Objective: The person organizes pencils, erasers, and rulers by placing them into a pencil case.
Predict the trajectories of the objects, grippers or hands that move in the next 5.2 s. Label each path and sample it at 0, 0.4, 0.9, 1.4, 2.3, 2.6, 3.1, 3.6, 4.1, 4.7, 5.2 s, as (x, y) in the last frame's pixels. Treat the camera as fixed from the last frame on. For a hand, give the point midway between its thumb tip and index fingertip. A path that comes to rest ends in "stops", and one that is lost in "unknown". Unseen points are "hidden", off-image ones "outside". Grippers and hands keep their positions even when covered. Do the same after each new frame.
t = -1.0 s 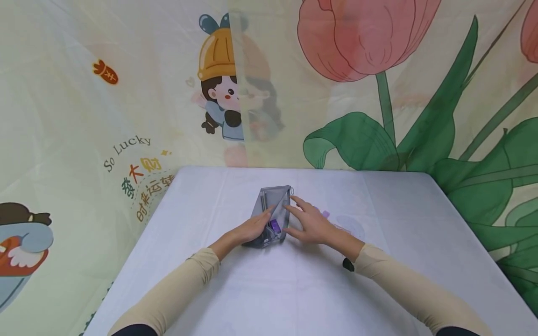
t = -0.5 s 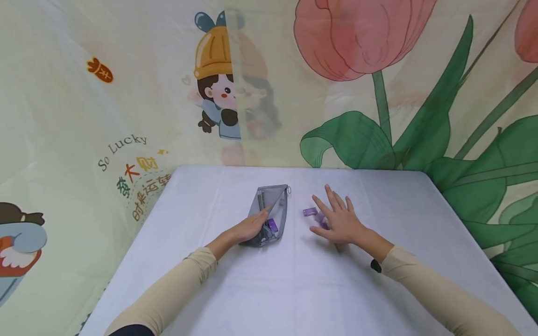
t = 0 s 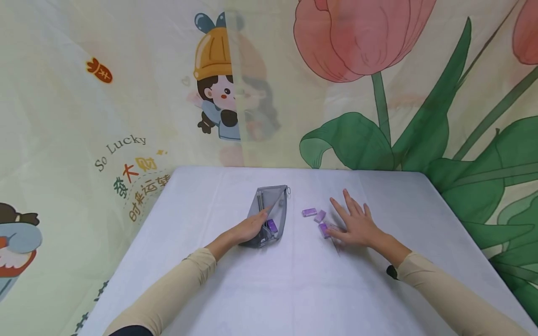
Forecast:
dark purple eraser: (324, 230) (324, 230) (327, 226) (326, 229) (286, 210) (279, 208) (274, 208) hidden hidden hidden hidden
right hand: (327, 216) (327, 224) (324, 229) (321, 232) (282, 211) (275, 210) (271, 213) (281, 214) (312, 220) (341, 212) (349, 208)

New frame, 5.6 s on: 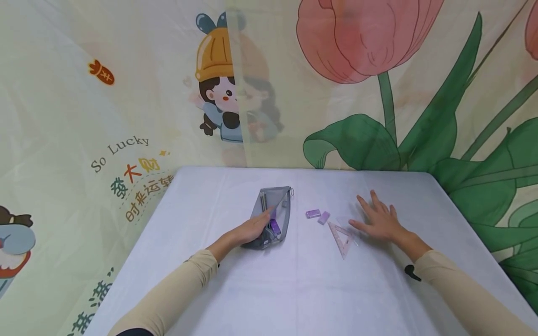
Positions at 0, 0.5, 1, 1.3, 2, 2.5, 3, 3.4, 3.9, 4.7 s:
light purple eraser: (324, 217) (324, 217) (324, 217) (323, 219) (319, 216) (299, 215) (282, 212) (277, 214) stops
right hand: (353, 210) (343, 207) (330, 212) (323, 219) (320, 220) (299, 217) (284, 217) (275, 218) (280, 218) (318, 216)

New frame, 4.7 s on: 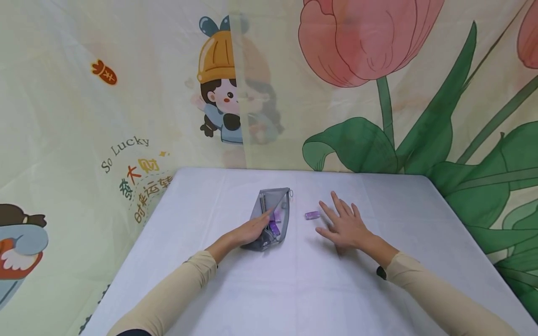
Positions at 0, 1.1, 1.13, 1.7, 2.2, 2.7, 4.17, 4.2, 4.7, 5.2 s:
purple eraser with printed label: (312, 216) (312, 216) (312, 216) (312, 216) (312, 216) (311, 216) (280, 204) (279, 204) (278, 212) (278, 212)
right hand: (317, 217) (346, 211) (346, 211) (343, 208) (318, 213) (308, 217) (279, 208) (279, 208) (280, 207) (298, 214)

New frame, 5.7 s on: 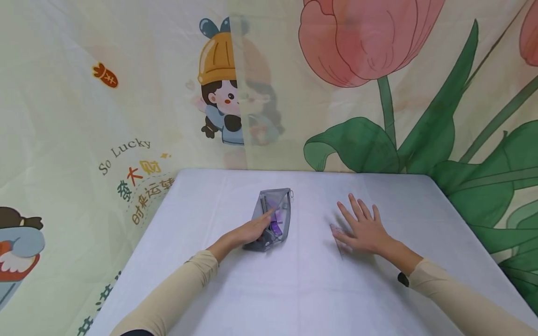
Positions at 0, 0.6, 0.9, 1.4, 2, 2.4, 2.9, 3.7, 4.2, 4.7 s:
clear pink triangle ruler: (340, 242) (340, 242) (340, 242) (341, 238) (334, 237) (338, 234) (336, 230) (315, 222) (283, 221) (275, 223)
right hand: (335, 219) (354, 221) (356, 220) (350, 233) (343, 232) (343, 233) (342, 224) (317, 212) (287, 213) (276, 218)

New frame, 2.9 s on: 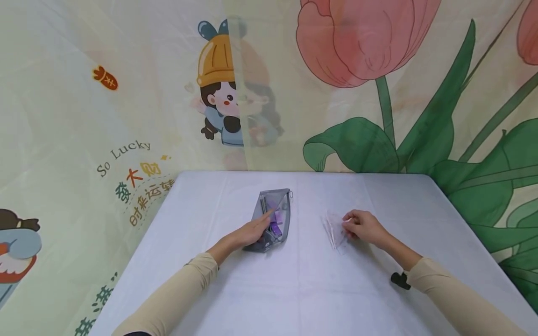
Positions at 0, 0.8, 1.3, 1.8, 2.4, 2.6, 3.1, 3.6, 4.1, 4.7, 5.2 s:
clear pink triangle ruler: (335, 230) (314, 222) (282, 222) (275, 224) stops
right hand: (341, 224) (317, 212) (286, 213) (275, 218) (275, 218) (286, 212) (309, 220) (329, 220) (343, 224) (338, 230) (333, 235)

